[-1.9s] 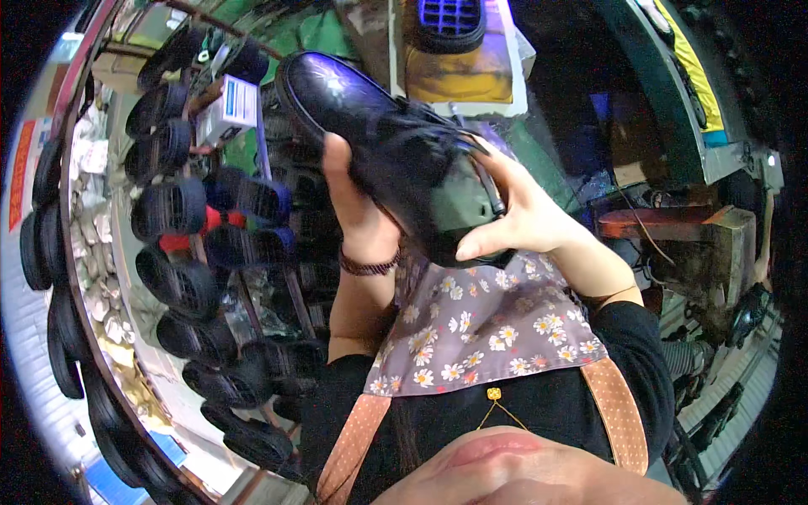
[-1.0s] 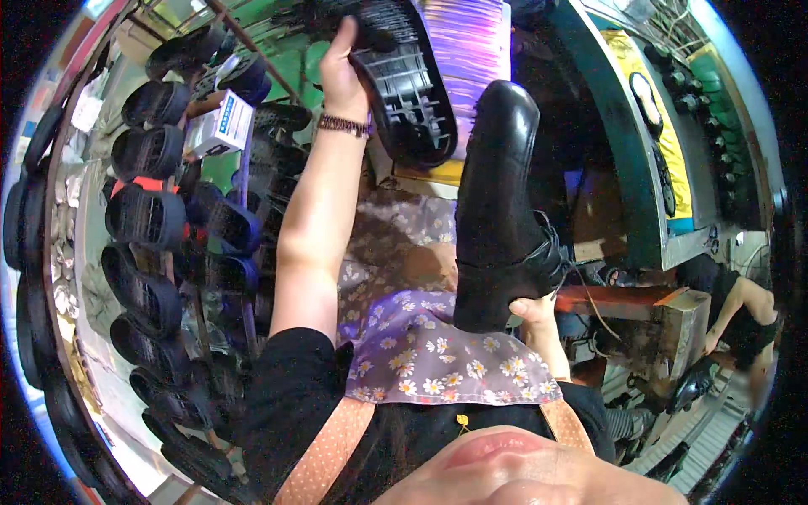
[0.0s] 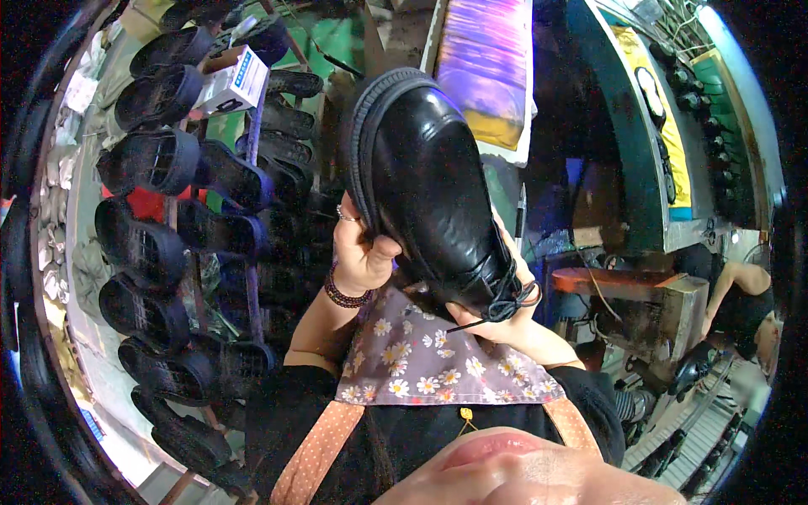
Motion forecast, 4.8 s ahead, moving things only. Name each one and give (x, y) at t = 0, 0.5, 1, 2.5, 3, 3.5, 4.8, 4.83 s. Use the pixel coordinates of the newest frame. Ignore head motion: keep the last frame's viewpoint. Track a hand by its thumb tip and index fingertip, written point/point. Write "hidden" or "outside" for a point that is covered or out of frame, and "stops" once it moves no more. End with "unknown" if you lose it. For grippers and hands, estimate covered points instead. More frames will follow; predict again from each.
black leather lace-up shoe upper on a last: (442, 202) (474, 220) (492, 234) (487, 73) (487, 73) (471, 23) (427, 54) (431, 54)
black rubber shoe sole: (362, 151) (424, 214) (442, 229) (499, 94) (499, 94) (450, 83) (474, 98) (478, 97)
silver marking pen: (519, 234) hidden hidden (539, 121) (520, 148) (557, 58) (554, 122) (555, 121)
left hand: (392, 262)/(374, 172) (354, 245)/(404, 137) (444, 208)/(447, 155) (432, 96)/(427, 82) (367, 95)/(370, 105) (348, 132)/(331, 72) (392, 154)/(381, 127) (387, 152)/(380, 125)
right hand: (449, 307)/(491, 216) (482, 278)/(490, 226) (503, 251)/(485, 232) (479, 127)/(547, 83) (476, 153)/(531, 110) (519, 52)/(544, 40) (572, 107)/(558, 87) (569, 104)/(555, 87)

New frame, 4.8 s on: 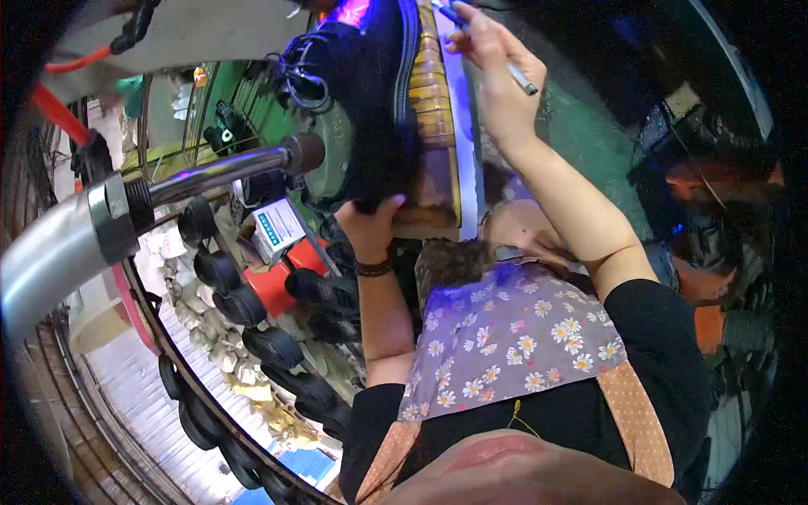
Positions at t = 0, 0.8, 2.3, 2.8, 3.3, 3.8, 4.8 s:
black leather lace-up shoe upper on a last: (347, 95) (334, 110) (341, 106) (339, 95) (339, 119) (324, 79) hidden
black rubber shoe sole: (405, 101) (395, 117) (407, 137) (388, 111) (407, 130) (394, 97) (359, 82)
silver marking pen: (490, 50) (468, 75) (471, 120) (572, 37) (447, 117) (289, 153) hidden
swivelling press platform with yellow pad and clamps: (436, 114) (432, 141) (433, 162) (404, 130) (440, 148) (374, 79) (374, 79)
left hand: (392, 190)/(374, 172) (299, 228)/(312, 193) (353, 219)/(365, 188) (469, 195)/(430, 123) (435, 169)/(385, 162) (443, 163)/(363, 159) (437, 153)/(327, 164)
right hand: (481, 23)/(458, 12) (449, 57)/(435, 46) (445, 112)/(435, 105) outside (418, 116)/(414, 94) (329, 186)/(300, 175) unknown

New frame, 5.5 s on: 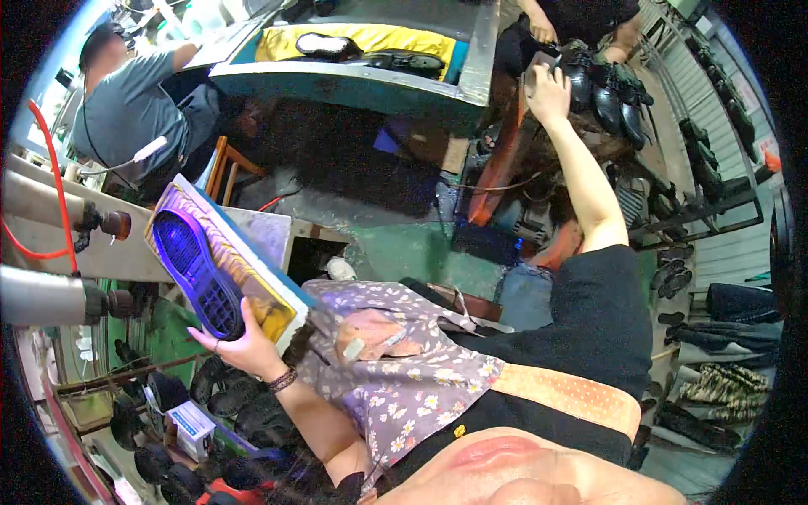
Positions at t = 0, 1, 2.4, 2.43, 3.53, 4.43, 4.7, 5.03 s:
black rubber shoe sole: (198, 274) (173, 286) (219, 244) (221, 251) (246, 398) (316, 279) (349, 268) (346, 315)
black leather lace-up shoe upper on a last: (577, 78) (285, 256) (404, 209) (404, 208) (335, 322) (409, 302) (422, 267) (402, 293)
silver marking pen: hidden (370, 265) hidden hidden (347, 318) (314, 283) (397, 198) hidden
left hand: (245, 299)/(190, 326) (316, 336)/(261, 318) (180, 234)/(184, 228) (176, 237)/(179, 229) (317, 427)/(255, 385) (379, 369)/(311, 310) (306, 347)/(351, 316) (364, 374)/(332, 357)
right hand: (529, 82)/(534, 65) (358, 276)/(308, 250) (437, 285)/(386, 273) (435, 288)/(386, 271) (385, 388)/(328, 339) (361, 340)/(294, 297) (376, 238)/(356, 196) (431, 237)/(418, 241)

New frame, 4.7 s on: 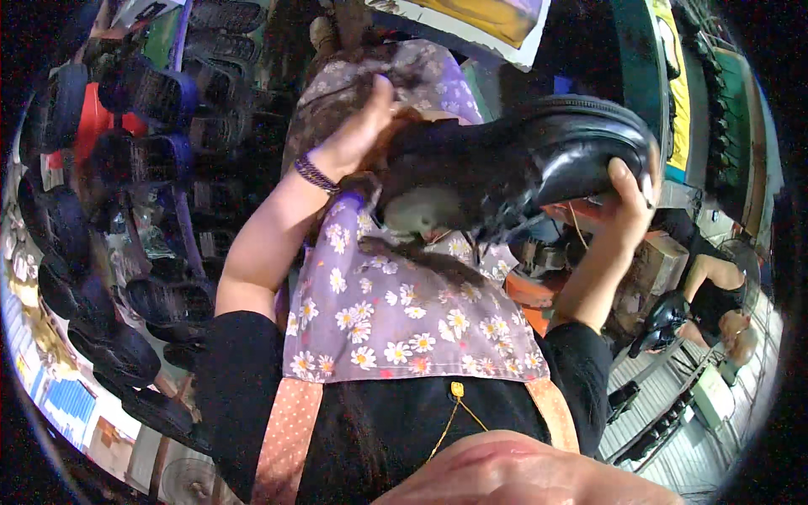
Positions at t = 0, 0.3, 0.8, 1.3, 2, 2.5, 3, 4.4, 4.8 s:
black rubber shoe sole: (530, 114) (424, 111) (429, 174) (431, 182) outside outside outside outside outside
black leather lace-up shoe upper on a last: (505, 177) (450, 158) (426, 222) (428, 229) outside outside outside outside outside
silver marking pen: (649, 183) hidden hidden hidden hidden outside (542, 6) (594, 40) (639, 79)
swivelling press platform with yellow pad and clamps: (467, 19) (467, 19) (467, 19) (467, 19) (467, 19) (467, 19) (467, 19) (482, 11) outside
left hand: (383, 81)/(435, 120) (401, 180)/(383, 121) (344, 259)/(347, 145) (358, 276)/(328, 158) outside outside outside outside outside/(528, 21)
right hand: (609, 162)/(621, 121) (543, 180)/(530, 165) (503, 226)/(526, 196) (510, 223)/(538, 185) unknown

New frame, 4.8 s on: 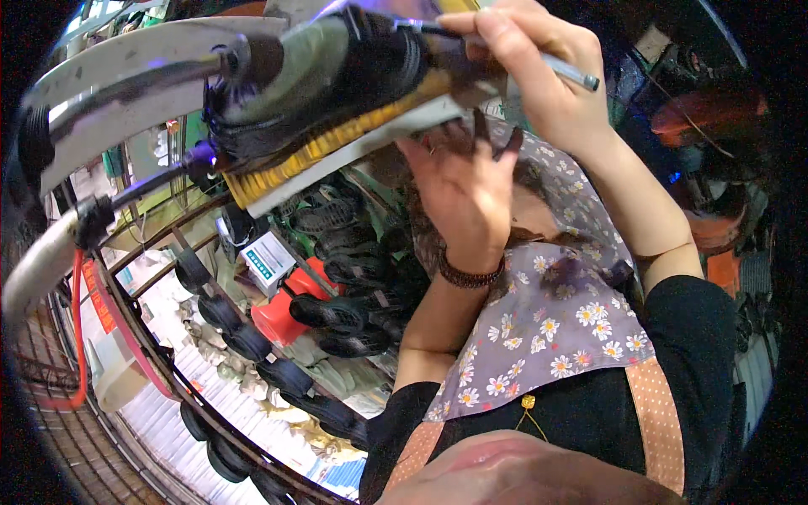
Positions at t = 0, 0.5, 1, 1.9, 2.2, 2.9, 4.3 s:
black rubber shoe sole: (353, 107) (353, 107) (388, 97) (362, 123) (339, 80) (338, 113) (300, 93)
black leather lace-up shoe upper on a last: (309, 82) (309, 82) (314, 105) (304, 127) (274, 74) (335, 14) hidden
silver marking pen: (505, 50) (388, 86) (510, 77) (392, 91) (264, 165) outside hidden
swivelling press platform with yellow pad and clamps: (360, 133) (373, 156) (433, 127) (405, 146) (394, 108) stops
left hand: (385, 147)/(432, 92) (314, 295)/(270, 267) (393, 217)/(421, 160) (392, 166)/(343, 164) (375, 188)/(344, 165) (396, 134)/(323, 146) (367, 146)/(337, 163)
right hand: (497, 25)/(461, 27) (369, 72)/(354, 62) (493, 68)/(464, 72) (356, 112)/(347, 91) (296, 210)/(263, 182) outside unknown

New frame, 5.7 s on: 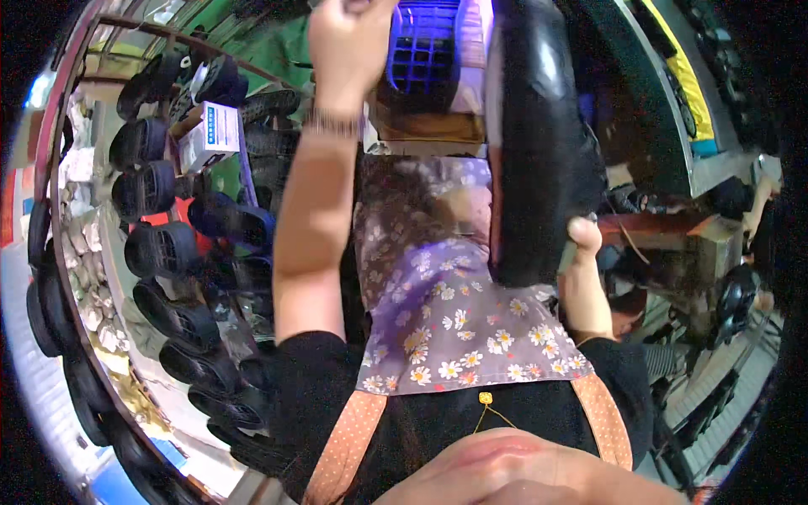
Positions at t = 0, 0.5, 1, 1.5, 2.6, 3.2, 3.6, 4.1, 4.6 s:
black rubber shoe sole: (423, 44) (395, 46) (324, 98) (360, 130) (476, 132) (458, 63) stops
black leather lace-up shoe upper on a last: (540, 145) (539, 152) (432, 131) (443, 166) (535, 131) (472, 12) (466, 3) stops
silver marking pen: hidden hidden (529, 151) (528, 182) hidden hidden (528, 80) (553, 54) (530, 55)
left hand: outside outside (331, 187)/(317, 104) (391, 249)/(364, 139) (467, 133)/(458, 46) (405, 35)/(381, 7) (394, 102)/(391, 77) (310, 100)/(313, 83) (287, 109)/(301, 99)
right hand: (576, 227)/(516, 163) (562, 250)/(530, 177) (476, 270)/(505, 149) (472, 283)/(501, 183) (554, 136)/(528, 132) (472, 26)/outside (480, 85)/(534, 32) (562, 34)/(540, 23) (531, 37)/(514, 24)

